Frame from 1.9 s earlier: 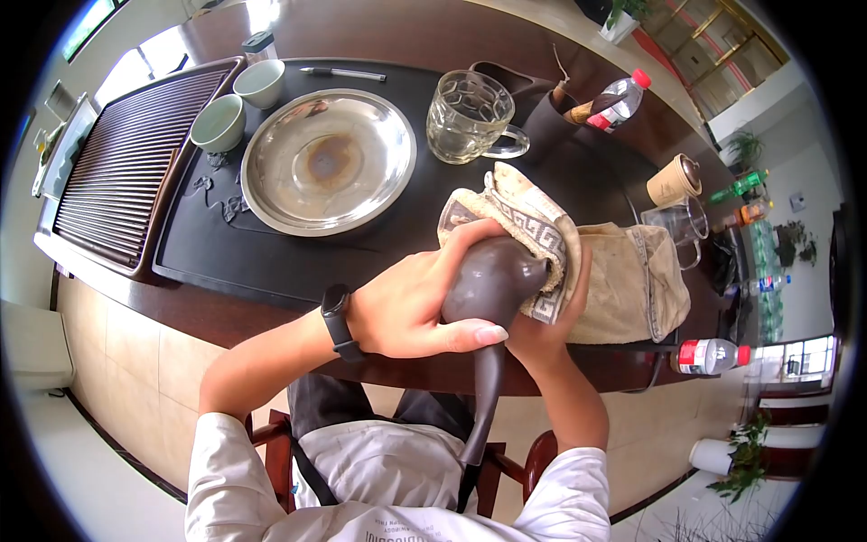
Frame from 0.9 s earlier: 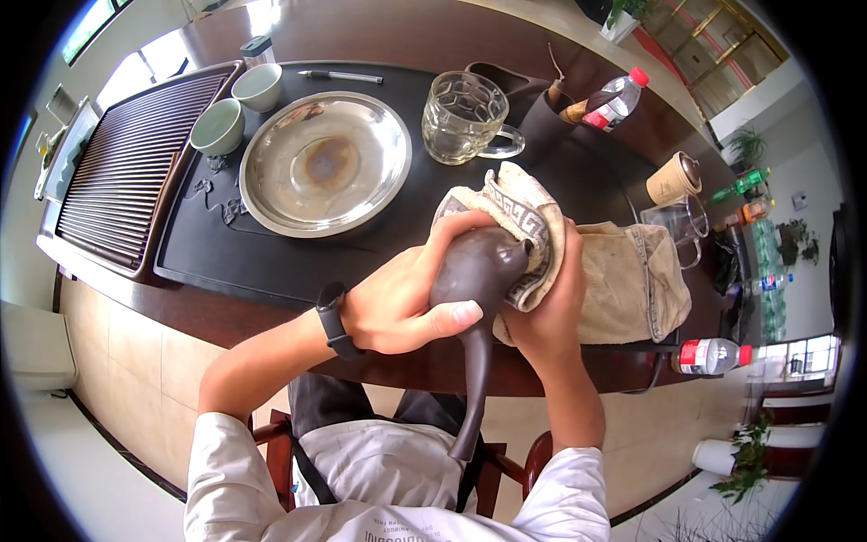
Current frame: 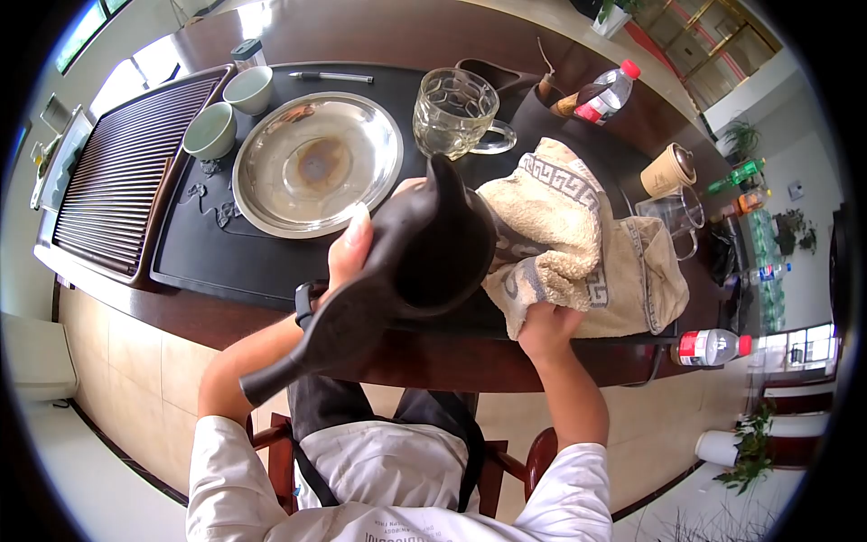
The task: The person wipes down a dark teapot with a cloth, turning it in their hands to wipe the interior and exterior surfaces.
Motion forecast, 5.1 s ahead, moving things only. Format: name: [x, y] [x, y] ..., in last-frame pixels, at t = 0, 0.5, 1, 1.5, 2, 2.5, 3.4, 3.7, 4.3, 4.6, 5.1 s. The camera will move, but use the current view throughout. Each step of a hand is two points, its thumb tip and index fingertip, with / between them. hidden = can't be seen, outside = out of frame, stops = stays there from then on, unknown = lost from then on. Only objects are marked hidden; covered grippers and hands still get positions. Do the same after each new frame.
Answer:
dark clay teapot with long handle: [428, 252] [460, 262] [472, 277] [474, 276] [480, 281] [446, 257] [434, 258] [443, 269] [478, 273] [474, 274] [470, 270]
beige cloth with gray patterned border: [546, 233] [542, 249] [532, 237] [526, 226] [523, 219] [552, 241] [548, 242] [532, 248] [532, 221] [521, 221] [518, 213]
left hand: [309, 194]/[447, 187] [441, 273]/[482, 223] [476, 316]/[477, 226] [480, 317]/[480, 226] [478, 334]/[481, 224] [382, 265]/[467, 190] [355, 176]/[459, 210] [437, 207]/[485, 234] [480, 293]/[487, 229] [481, 292]/[482, 232] [474, 281]/[478, 228]
right hand: [527, 287]/[528, 254] [460, 303]/[593, 221] [479, 273]/[566, 218] [470, 274]/[542, 204] [480, 272]/[520, 208] [539, 285]/[548, 235] [503, 289]/[537, 231] [475, 292]/[564, 203] [478, 272]/[556, 214] [474, 269]/[540, 218] [473, 264]/[520, 219]

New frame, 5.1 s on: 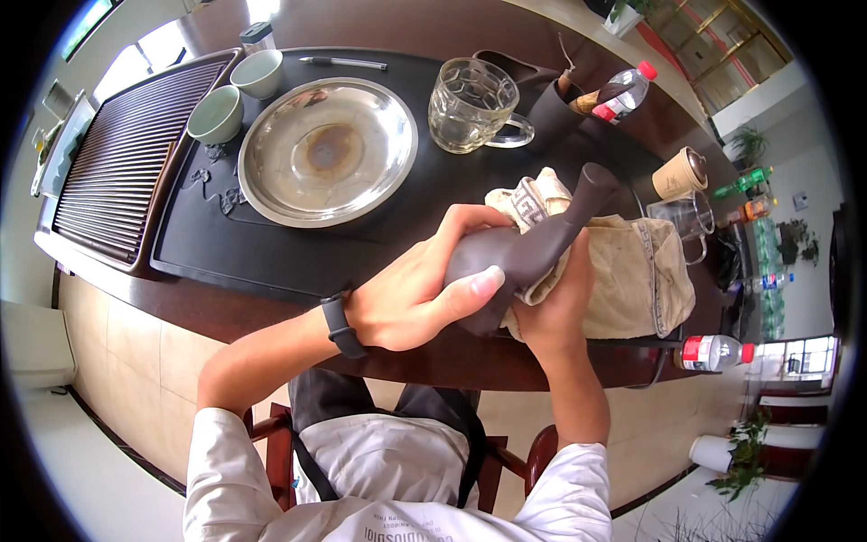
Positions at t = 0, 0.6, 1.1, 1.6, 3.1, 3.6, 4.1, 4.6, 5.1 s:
dark clay teapot with long handle: [489, 268] [479, 260] [457, 237] [469, 238] [495, 275] [450, 235] [452, 230] [499, 266] [506, 279]
beige cloth with gray patterned border: [538, 210] [547, 237] [565, 228] [571, 236] [578, 229] [594, 238] [591, 234] [594, 233] [577, 219]
left hand: [495, 280]/[497, 224] [463, 255]/[485, 192] [387, 177]/[461, 176] [414, 181]/[479, 186] [492, 304]/[500, 217] [382, 165]/[459, 175] [394, 182]/[453, 162] [485, 309]/[503, 197] [498, 341]/[510, 213]
right hand: [489, 261]/[540, 217] [496, 278]/[539, 212] [538, 258]/[581, 202] [519, 274]/[600, 199] [506, 262]/[601, 190] [570, 272]/[599, 222] [567, 277]/[605, 224] [506, 268]/[616, 198] [515, 250]/[596, 182]

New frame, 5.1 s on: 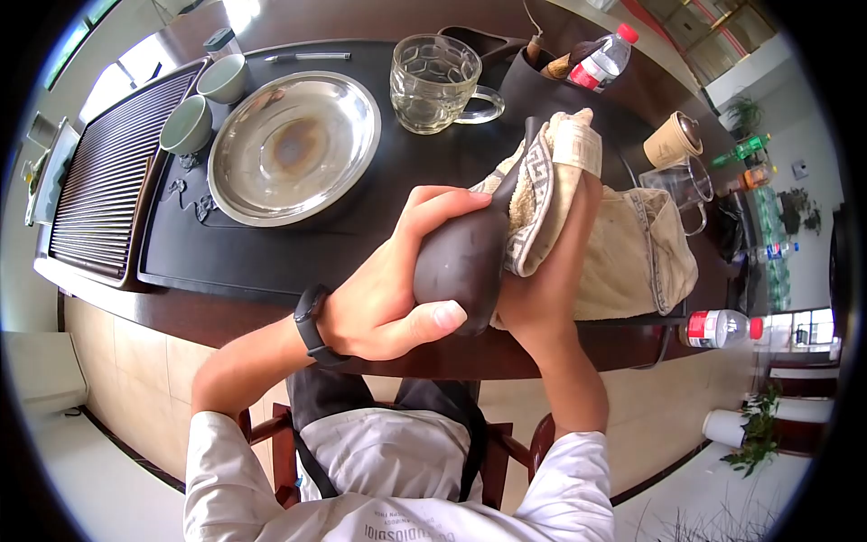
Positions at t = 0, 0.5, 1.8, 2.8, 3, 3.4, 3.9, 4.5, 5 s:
dark clay teapot with long handle: [463, 263] [432, 229] [434, 251] [472, 272] [470, 271] [466, 268] [416, 225] [439, 232] [468, 267]
beige cloth with gray patterned border: [547, 190] [582, 207] [595, 215] [565, 202] [557, 196] [547, 186] [583, 218] [571, 214] [556, 187]
left hand: [456, 333]/[467, 189] [335, 186]/[419, 145] [357, 273]/[415, 149] [463, 352]/[487, 209] unknown
right hand: [483, 229]/[564, 146] [541, 245]/[597, 179] [598, 246]/[620, 198] [488, 240]/[598, 170] [500, 229]/[585, 159] [499, 224]/[555, 149] [551, 294]/[626, 208] [515, 281]/[610, 171] [491, 229]/[571, 155]

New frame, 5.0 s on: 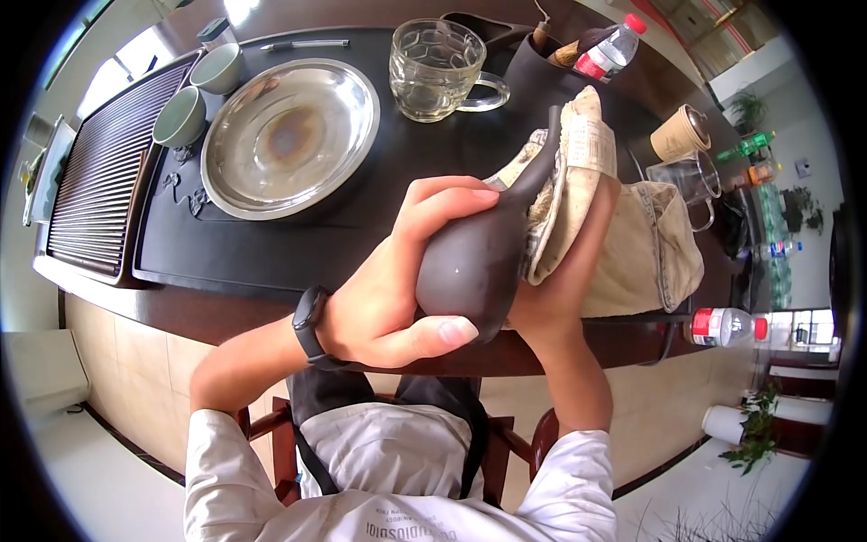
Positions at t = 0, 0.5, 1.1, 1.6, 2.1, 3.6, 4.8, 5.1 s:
dark clay teapot with long handle: [471, 266] [473, 270] [426, 208] [360, 169] [387, 208] [474, 257] [409, 197] [402, 184]
beige cloth with gray patterned border: [566, 179] [564, 176] [599, 206] [612, 209] [597, 205] [572, 214] [582, 207] [575, 204]
left hand: [463, 342]/[479, 191] [468, 356]/[482, 197] [325, 174]/[423, 130] [255, 155]/[366, 126] [307, 128]/[449, 149] [460, 261]/[486, 192] [317, 149]/[449, 147] [309, 150]/[420, 136]
right hand: [496, 223]/[582, 145] [490, 231]/[578, 151] [661, 272]/[635, 205] [674, 257]/[645, 199] [637, 252]/[633, 189] [502, 245]/[605, 186] [606, 235]/[594, 181] [588, 248]/[584, 198]

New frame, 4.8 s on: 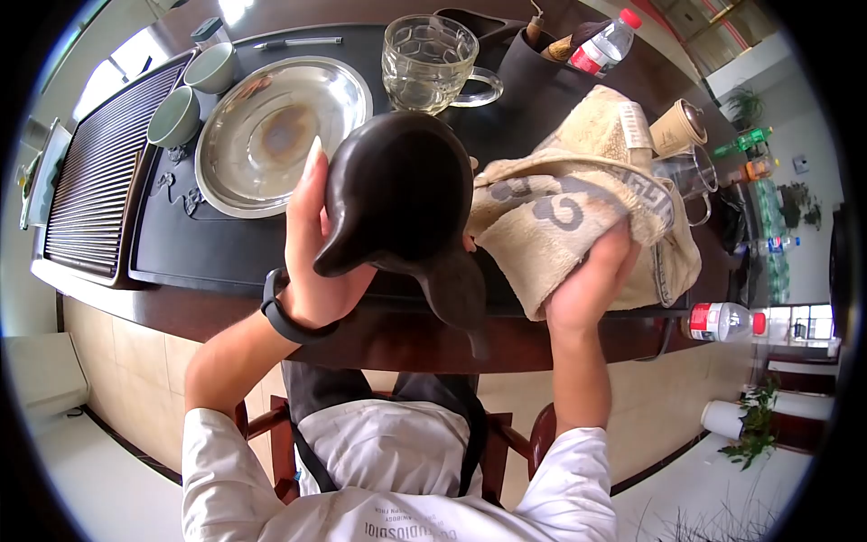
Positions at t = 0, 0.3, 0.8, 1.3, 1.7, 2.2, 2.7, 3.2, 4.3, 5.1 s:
dark clay teapot with long handle: [401, 192] [394, 179] [403, 199] [412, 211] [416, 216] [419, 216] [389, 172] [436, 230] [463, 263] [429, 223]
beige cloth with gray patterned border: [576, 201] [570, 198] [537, 216] [513, 222] [508, 220] [503, 220] [572, 206] [573, 196] [519, 179] [570, 197]
left hand: [308, 146]/[440, 142] [300, 147]/[411, 132] [369, 226]/[380, 113] [409, 275]/[381, 128] [424, 285]/[383, 132] [425, 267]/[392, 130] [299, 147]/[381, 114] [354, 175]/[446, 145] [442, 332]/[461, 181] [324, 194]/[425, 137]
right hand: [601, 229]/[588, 175] [583, 242]/[579, 192] [511, 283]/[483, 204] [471, 326]/[461, 214] [477, 323]/[452, 208] [478, 323]/[464, 200] [652, 260]/[583, 159] [479, 286]/[578, 168] [461, 257]/[520, 170] [523, 283]/[574, 225]

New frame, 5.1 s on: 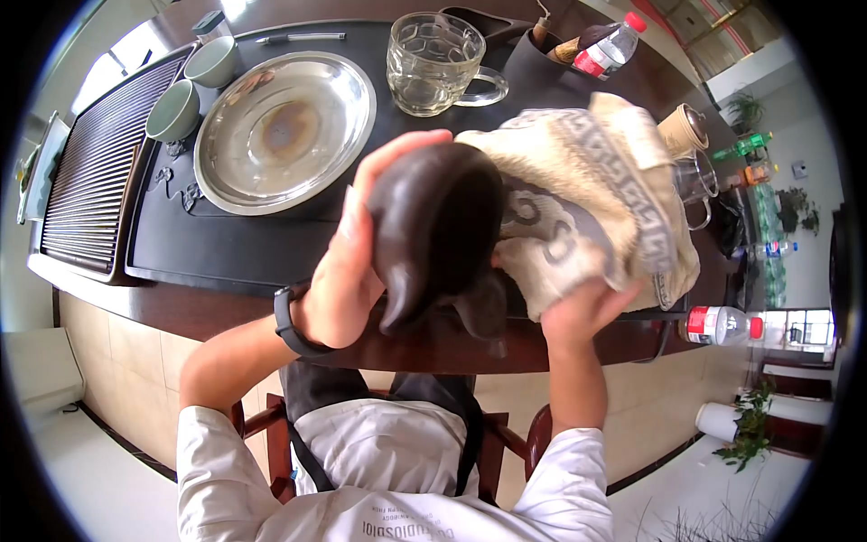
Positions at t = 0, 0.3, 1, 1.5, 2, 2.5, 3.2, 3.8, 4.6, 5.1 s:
dark clay teapot with long handle: [436, 224] [438, 230] [474, 271] [474, 261] [410, 205] [414, 212] [470, 291] [450, 217] [492, 245] [464, 250]
beige cloth with gray patterned border: [576, 201] [586, 216] [533, 196] [522, 193] [579, 206] [556, 198] [532, 196] [523, 109] [538, 112] [516, 109]
left hand: [331, 193]/[432, 136] [348, 211]/[429, 134] [452, 345]/[482, 195] [461, 298]/[476, 187] [286, 178]/[423, 121] [288, 197]/[410, 120] [423, 421]/[452, 191] [460, 364]/[453, 78] [485, 364]/[513, 125] [470, 357]/[479, 146]
right hand: [527, 286]/[579, 229] [513, 302]/[552, 198] [467, 256]/[550, 183] [485, 243]/[525, 171] [610, 265]/[618, 186] [518, 284]/[581, 162] [469, 271]/[537, 172] [461, 181]/[522, 87] [440, 195]/[529, 120] [441, 200]/[514, 121]

